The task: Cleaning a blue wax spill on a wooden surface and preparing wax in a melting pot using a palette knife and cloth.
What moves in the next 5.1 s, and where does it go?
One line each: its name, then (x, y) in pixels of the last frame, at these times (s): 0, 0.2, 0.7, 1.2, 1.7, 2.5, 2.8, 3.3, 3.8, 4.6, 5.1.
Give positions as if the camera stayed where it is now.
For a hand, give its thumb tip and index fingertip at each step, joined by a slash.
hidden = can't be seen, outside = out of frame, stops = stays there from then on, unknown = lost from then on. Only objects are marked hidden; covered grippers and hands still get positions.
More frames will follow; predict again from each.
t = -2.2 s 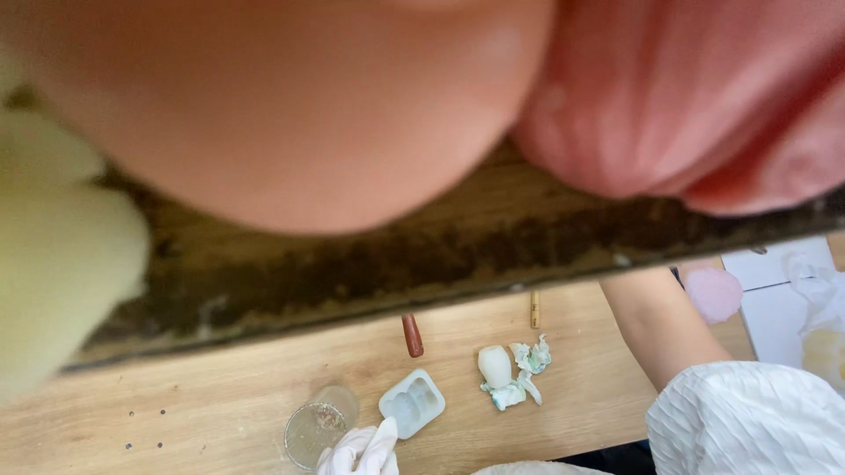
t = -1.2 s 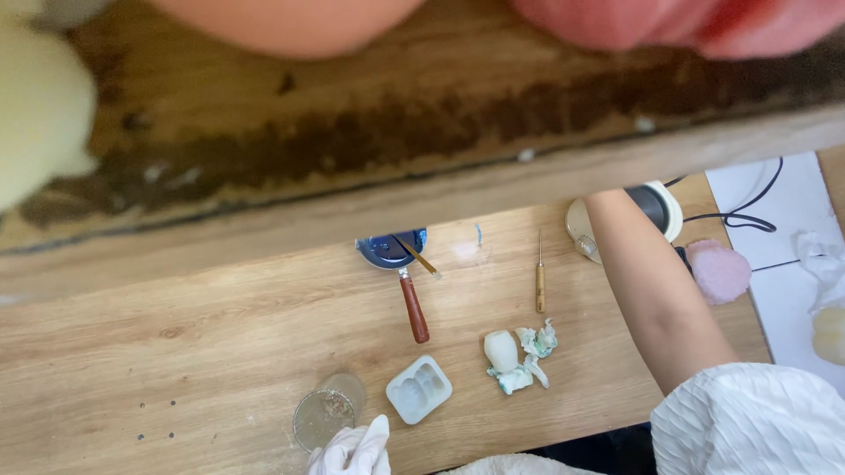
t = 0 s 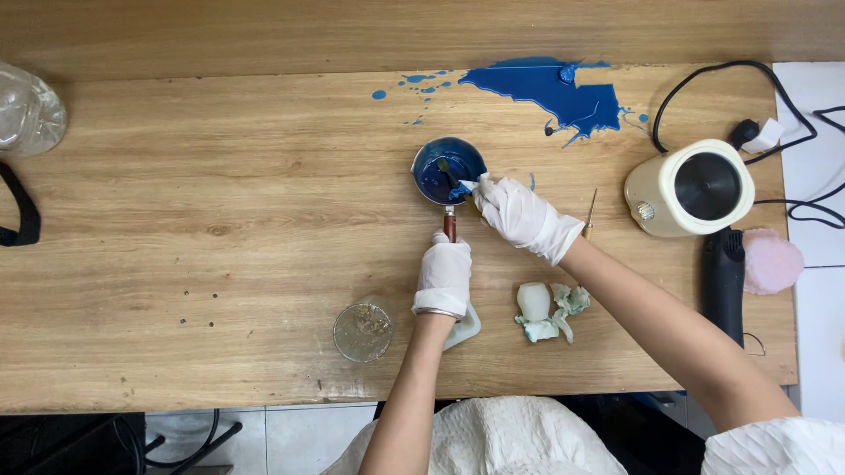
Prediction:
small saucepan with wooden handle: (448, 175) (450, 177) (448, 173) (469, 179) (463, 176) stops
palette knife blade wrapped in cloth: (473, 186) (479, 189) (520, 200) (581, 159) (616, 159) (669, 147) (659, 159) (640, 143) hidden hidden hidden
cream electric wax heater: (691, 189) (691, 189) (691, 189) (691, 189) (749, 180) (776, 186) stops
left hand: (459, 235)/(453, 244) (449, 232)/(456, 250) (445, 227)/(460, 251) (469, 247)/(449, 256) (467, 288)/(424, 254) (452, 303)/(417, 268) (446, 311)/(416, 278) (442, 312)/(419, 280) (435, 314)/(415, 283) unknown
right hand: (489, 212)/(478, 192) (491, 218)/(483, 197) (516, 205)/(523, 207) (589, 161)/(597, 158) (615, 154)/(617, 170) (672, 149)/(676, 152) (679, 160)/(665, 176) (643, 142)/(643, 151) (608, 145)/(605, 148) (606, 138)/(620, 126) (602, 146)/(606, 145)

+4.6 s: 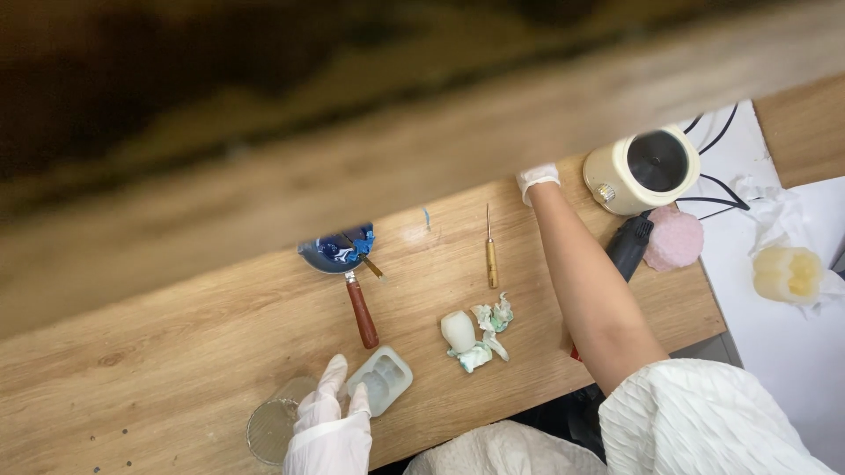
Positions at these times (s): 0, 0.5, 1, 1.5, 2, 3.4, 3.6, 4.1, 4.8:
small saucepan with wooden handle: (337, 248) (337, 248) (337, 248) (337, 248) (350, 238) (368, 238) stops
palette knife blade wrapped in cloth: hidden hidden hidden (374, 211) (396, 220) (440, 245) (415, 252) (414, 234) (461, 190)
thin paintbrush: (370, 264) (370, 264) (370, 264) (370, 264) (370, 264) (360, 242) (352, 259) (350, 261) (346, 277)
right hand: (514, 136)/(523, 122) (509, 148)/(514, 146) (466, 152)/(466, 162) (386, 222)/(386, 217) (420, 237)/(402, 221) (447, 250)/(452, 252) (421, 261)/(428, 264) (420, 237)/(430, 242) (470, 185)/(471, 185)

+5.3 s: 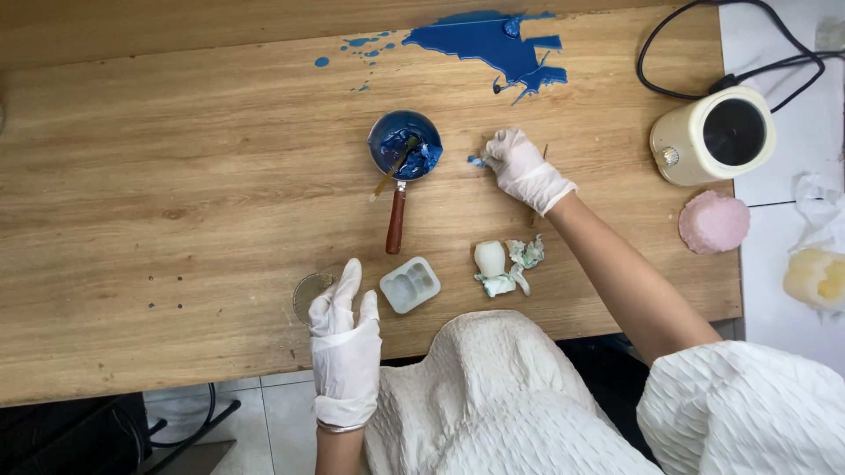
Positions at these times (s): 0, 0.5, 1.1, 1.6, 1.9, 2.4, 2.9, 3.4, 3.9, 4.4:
palette knife blade wrapped in cloth: (481, 161) (447, 157) (449, 150) (461, 162) (440, 151) (415, 149) (433, 143) (447, 147) (588, 108) (553, 85)
left hand: (374, 301)/(355, 266) (440, 191)/(423, 160) (436, 148)/(438, 146) (430, 138)/(427, 143) (423, 149)/(413, 147) (420, 156)/(416, 147) (421, 144)/(418, 136) (433, 143)/(425, 133) (424, 190)/(403, 154) (390, 247)/(377, 222)
right hand: (488, 158)/(489, 160) (454, 152)/(455, 154) (445, 151)/(446, 151) (457, 158)/(458, 163) (446, 152)/(450, 159) (423, 147)/(428, 150) (444, 139)/(442, 135) (457, 145)/(459, 142) (587, 103)/(591, 110) (554, 84)/(557, 85)

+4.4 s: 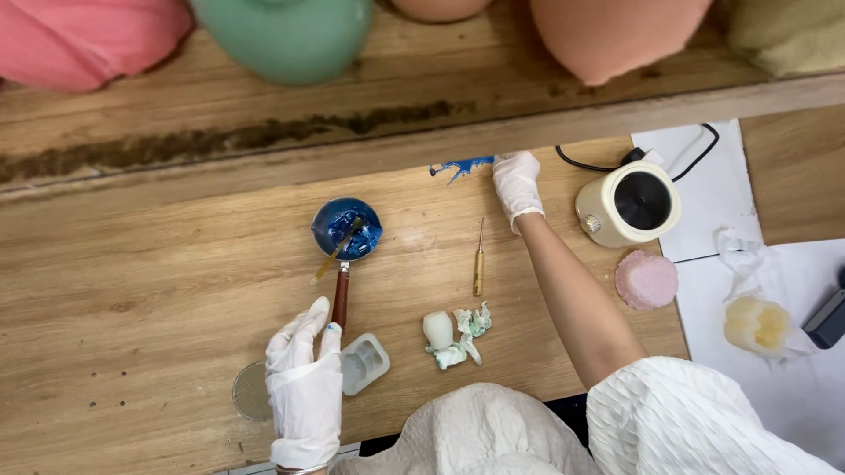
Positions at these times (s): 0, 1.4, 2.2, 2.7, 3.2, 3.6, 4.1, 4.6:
small saucepan with wooden handle: (347, 234) (347, 234) (347, 234) (339, 233) (330, 237) (347, 231) stops
palette knife blade wrapped in cloth: (496, 161) (459, 161) (347, 246) (357, 250) (366, 266) (475, 225) (505, 209) (525, 208)
left hand: (337, 334)/(324, 309) (307, 345)/(299, 325) (357, 306)/(309, 284) (359, 293)/(355, 287) (352, 291)/(352, 291) (358, 305)/(331, 291) (427, 238)/(413, 217) (436, 159)/(430, 158)
right hand: (497, 160)/(500, 161) (458, 155)/(465, 162) (357, 253)/(359, 251) (371, 265)/(369, 255) (387, 284)/(382, 273) (473, 232)/(482, 236) (506, 208)/(518, 209) (524, 208)/(532, 204)

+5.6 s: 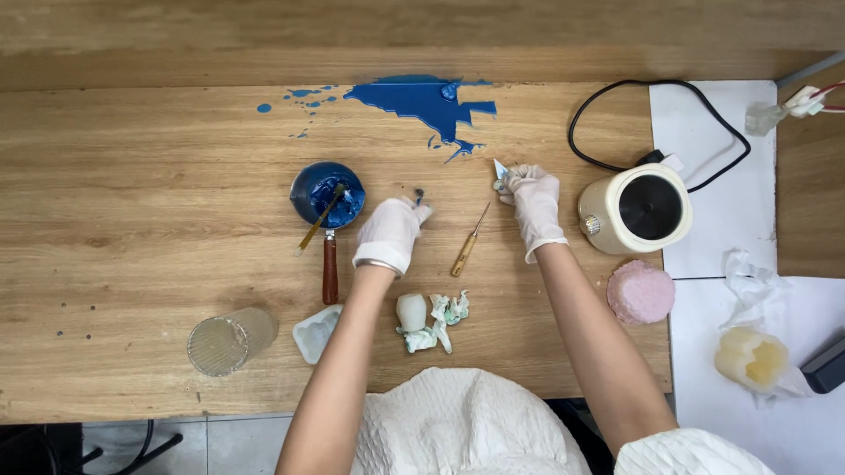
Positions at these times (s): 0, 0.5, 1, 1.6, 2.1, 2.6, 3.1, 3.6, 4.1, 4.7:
small saucepan with wooden handle: (327, 199) (327, 199) (327, 199) (327, 199) (327, 199) (327, 199) (340, 211) stops
palette knife blade wrapped in cloth: (502, 177) (493, 145) (478, 145) (467, 139) (444, 146) (364, 194) (371, 226) (403, 246) (530, 147) (525, 110)
wax-coated wick with metal tab: (419, 199) (405, 246) stops
pale rectangular silicone mold: (318, 334) (318, 334) (318, 328) (324, 322) (331, 326) hidden hidden hidden hidden (342, 332)
left hand: (428, 205)/(418, 217) (414, 282)/(365, 228) (363, 353)/(328, 317) (336, 393)/(302, 354) (327, 356)/(292, 322) (357, 277)/(303, 252) (355, 281)/(348, 277) (358, 281)/(353, 281) (377, 283)/(347, 265) (331, 342)/(290, 307)
right hand: (507, 172)/(506, 173) (491, 141)/(498, 152) (477, 142)/(478, 147) (462, 131)/(464, 130) (441, 136)/(443, 139) (365, 199)/(371, 202) (381, 239)/(378, 232) (409, 263)/(409, 255) (532, 139)/(541, 142) (526, 104)/(529, 112)

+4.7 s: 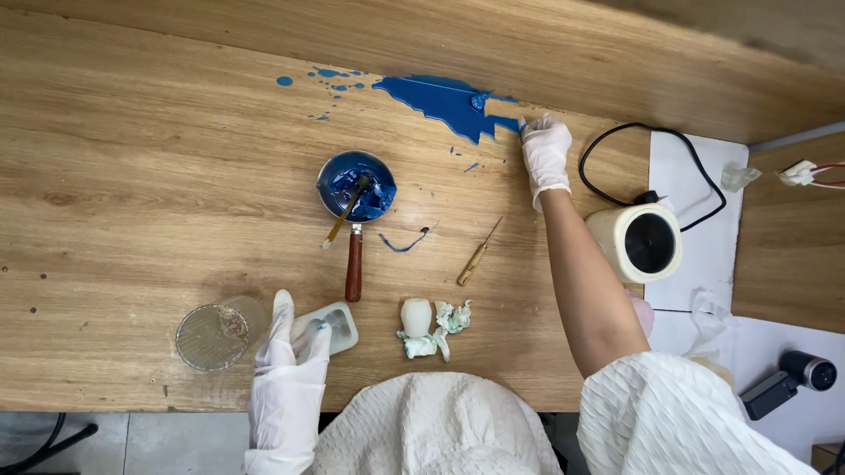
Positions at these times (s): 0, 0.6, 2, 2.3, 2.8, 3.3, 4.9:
small saucepan with wooden handle: (357, 190) (357, 190) (357, 190) (366, 183) (370, 183) (363, 179) (386, 177)
palette knife blade wrapped in cloth: (524, 128) (498, 122) (382, 187) (389, 193) (406, 223) (522, 167) (472, 98)
left hand: (326, 337)/(282, 295) (299, 343)/(274, 312) (384, 262)/(341, 236) (384, 255)/(381, 255) (377, 248)/(380, 249) (367, 251)/(349, 246) unknown
right hand: (526, 123)/(527, 130) (498, 123)/(503, 127) (391, 208)/(383, 194) (397, 230)/(388, 211) (421, 253)/(410, 240) (526, 164)/(528, 158) (470, 98)/(465, 101)

